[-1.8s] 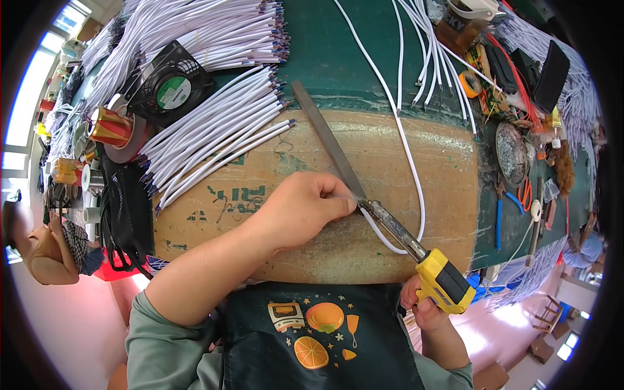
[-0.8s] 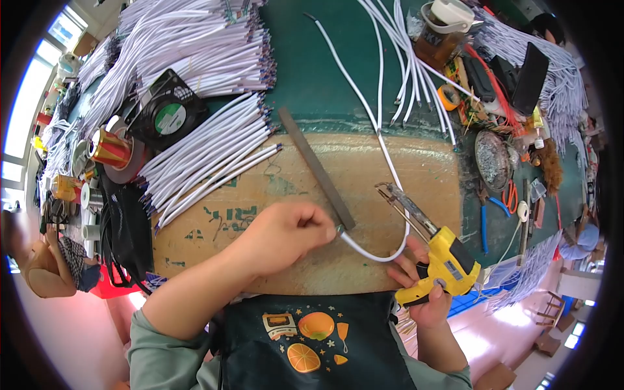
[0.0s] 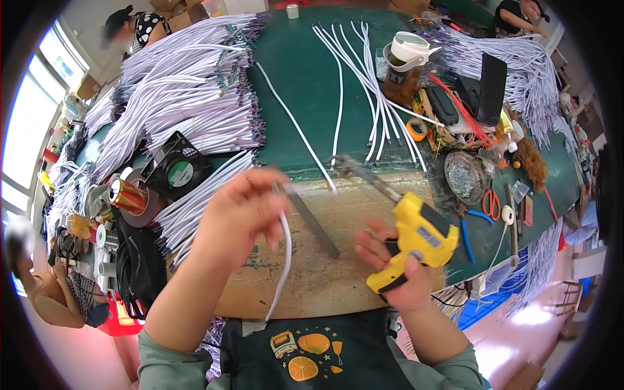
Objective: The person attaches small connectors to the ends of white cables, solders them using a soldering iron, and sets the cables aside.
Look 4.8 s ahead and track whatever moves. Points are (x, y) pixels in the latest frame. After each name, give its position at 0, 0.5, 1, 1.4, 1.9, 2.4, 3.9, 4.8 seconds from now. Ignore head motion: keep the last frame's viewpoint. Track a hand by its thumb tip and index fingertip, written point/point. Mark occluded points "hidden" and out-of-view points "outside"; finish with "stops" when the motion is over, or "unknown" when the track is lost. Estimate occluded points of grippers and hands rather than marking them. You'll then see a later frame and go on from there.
yellow soldering gun: (419, 229) (475, 248) (427, 243) (434, 246) (429, 236) (427, 227) (372, 273) (364, 241)
long white cable with connector: (300, 132) (325, 131) (310, 145) (351, 133) (345, 135) (356, 132) (361, 142) (361, 142)
short white cable: (287, 258) (352, 196) (339, 221) (344, 260) (357, 242) (360, 239) (387, 231) (387, 231)
short white cable: hidden hidden hidden hidden hidden hidden (326, 291) (256, 276)
left hand: (277, 198)/(283, 183) (297, 239)/(295, 218) (311, 256)/(309, 249) (289, 206)/(290, 208) (305, 223)/(303, 223) (320, 225)/(312, 225) (330, 298)/(328, 293) (317, 255)/(316, 246)
right hand: (413, 260)/(387, 228) (469, 269)/(452, 238) (421, 267)/(405, 231) (422, 269)/(409, 235) (421, 259)/(404, 232) (423, 249)/(403, 226) (343, 295)/(346, 279) (344, 275)/(346, 248)

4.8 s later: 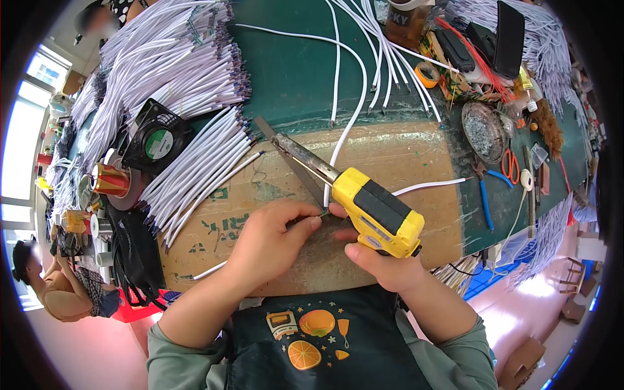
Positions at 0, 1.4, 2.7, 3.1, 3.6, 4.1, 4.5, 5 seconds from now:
yellow soldering gun: (371, 206) (370, 208) (418, 276) (419, 273) stops
short white cable: (244, 253) (252, 241) (251, 225) stops
right hand: (348, 249)/(350, 214) (350, 248)/(351, 213) (393, 300)/(394, 289) (394, 297)/(393, 295) (399, 294)/(399, 291) (398, 295)/(397, 293) (399, 301)/(395, 269) (395, 296)/(395, 293)

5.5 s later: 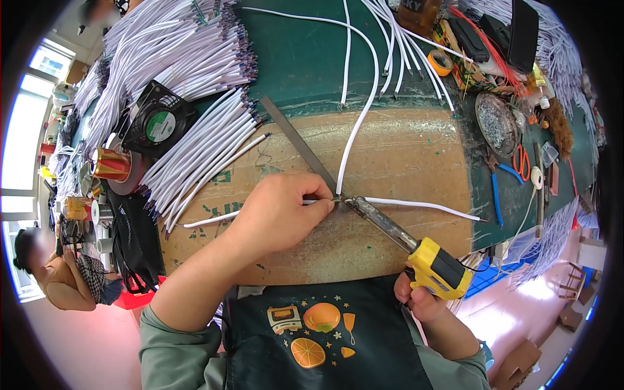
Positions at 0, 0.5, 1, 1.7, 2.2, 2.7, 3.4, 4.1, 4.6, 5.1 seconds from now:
yellow soldering gun: (435, 266) (439, 263) (468, 259) (433, 301) (424, 285) stops
short white cable: (417, 204) (417, 204) (417, 204) (432, 190) (429, 175) (430, 177) (431, 181) (433, 186) stops
short white cable: (255, 210) (255, 210) (260, 217) (284, 209) stops
left hand: (326, 205)/(323, 199) (326, 206)/(323, 200) (331, 206)/(335, 185) (379, 210)/(376, 199) (377, 208)/(376, 195) (377, 209)/(375, 195) (376, 209)/(379, 197) stops
right hand: (408, 295)/(404, 263) (418, 297)/(412, 257) (447, 285)/(440, 243) (406, 322)/(404, 306) (400, 304)/(399, 295) stops

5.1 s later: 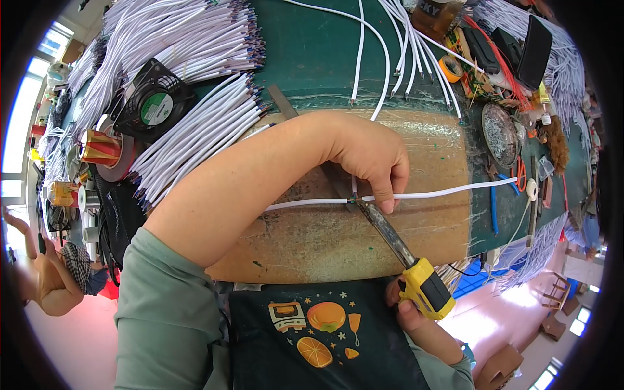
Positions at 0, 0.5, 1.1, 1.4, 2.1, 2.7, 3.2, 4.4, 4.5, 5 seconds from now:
yellow soldering gun: (425, 286) (431, 293) (460, 307) (475, 308) (477, 274) (510, 271) (534, 278) (525, 282) (524, 280) (515, 272)
long white cable with connector: (388, 60) (388, 60) (388, 60) (388, 60) (396, 68) (377, 37) (277, 50) (275, 91) (272, 101) (280, 141)
short white cable: (441, 192) (440, 193) (443, 191) (445, 190) (433, 193) (327, 140) hidden (437, 128) (424, 120) (442, 203)
short white cable: (290, 204) (290, 204) (290, 204) (290, 204) (289, 210) (118, 70) hidden hidden (197, 168) (352, 293)
left hand: (385, 212)/(389, 202) (385, 211)/(389, 201) (387, 213)/(388, 202) (389, 214)/(389, 202) (314, 223)/(309, 205) (130, 78)/(136, 54) (312, 184)/(335, 137) (326, 182)/(329, 178) (296, 164)/(304, 160) (362, 278)/(379, 263)
right hand: (400, 304)/(398, 296) (403, 311)/(402, 294) (430, 320)/(428, 300) (444, 329)/(452, 282) (455, 300)/(453, 254) (489, 292)/(488, 250) (518, 291)/(519, 253) (504, 300)/(506, 256) (502, 299)/(504, 255) (491, 298)/(488, 246)

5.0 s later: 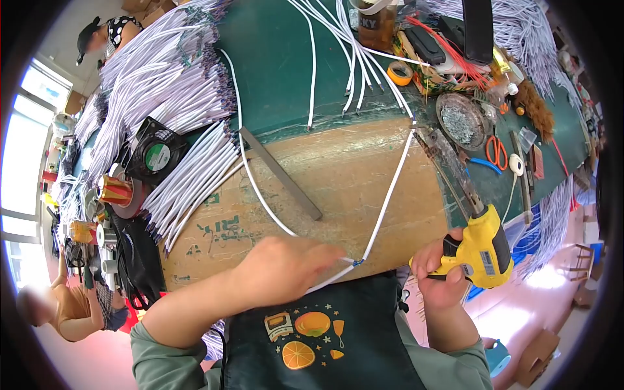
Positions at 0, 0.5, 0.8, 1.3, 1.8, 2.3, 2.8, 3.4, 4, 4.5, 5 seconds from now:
yellow soldering gun: (485, 245) (499, 256) (508, 250) (558, 259) (469, 257) (447, 231) (452, 172) (340, 159) (336, 166) (332, 174) (386, 215)
long white cable with connector: (248, 171) (250, 166) (243, 89) outside (348, 102) (341, 98) (336, 109) (327, 102) (331, 105) (329, 104) (324, 104)
short white cable: (389, 195) (396, 170) (390, 183) (379, 205) (366, 229) (361, 232) (357, 179) (301, 194) (375, 141) (364, 146) (350, 162)
short white cable: (317, 286) (303, 285) (285, 244) (261, 254) (249, 259) (222, 214) (250, 274) (268, 223) hidden hidden hidden
left hand: (324, 272)/(338, 258) (360, 243)/(376, 234) (279, 172)/(282, 141) unknown
right hand: (459, 276)/(450, 227) (476, 284)/(467, 238) (487, 277)/(479, 228) (542, 276)/(541, 227) (443, 294)/(432, 243) (421, 274)/(407, 203) (433, 222)/(399, 165) (329, 192)/(320, 161) (322, 203)/(310, 173) (319, 216)/(308, 178) (363, 262)/(354, 215)

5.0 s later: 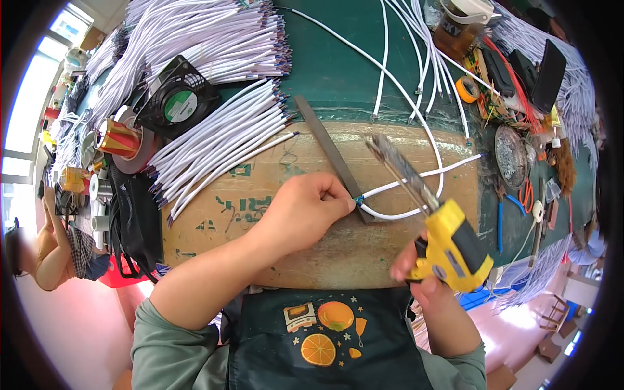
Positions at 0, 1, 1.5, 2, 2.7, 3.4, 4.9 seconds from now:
yellow soldering gun: (454, 244) (443, 275) (443, 273) (443, 272) (449, 272) (495, 255) (504, 259)
long white cable with connector: (410, 101) (411, 105) (411, 106) (412, 107) (415, 109) (418, 108) (74, 362)
right hand: (427, 289)/(415, 231) (421, 308)/(415, 275) (423, 306)/(416, 282) (424, 306)/(414, 272) (433, 304)/(420, 263) (479, 279)/(467, 239) (489, 272)/(481, 239)

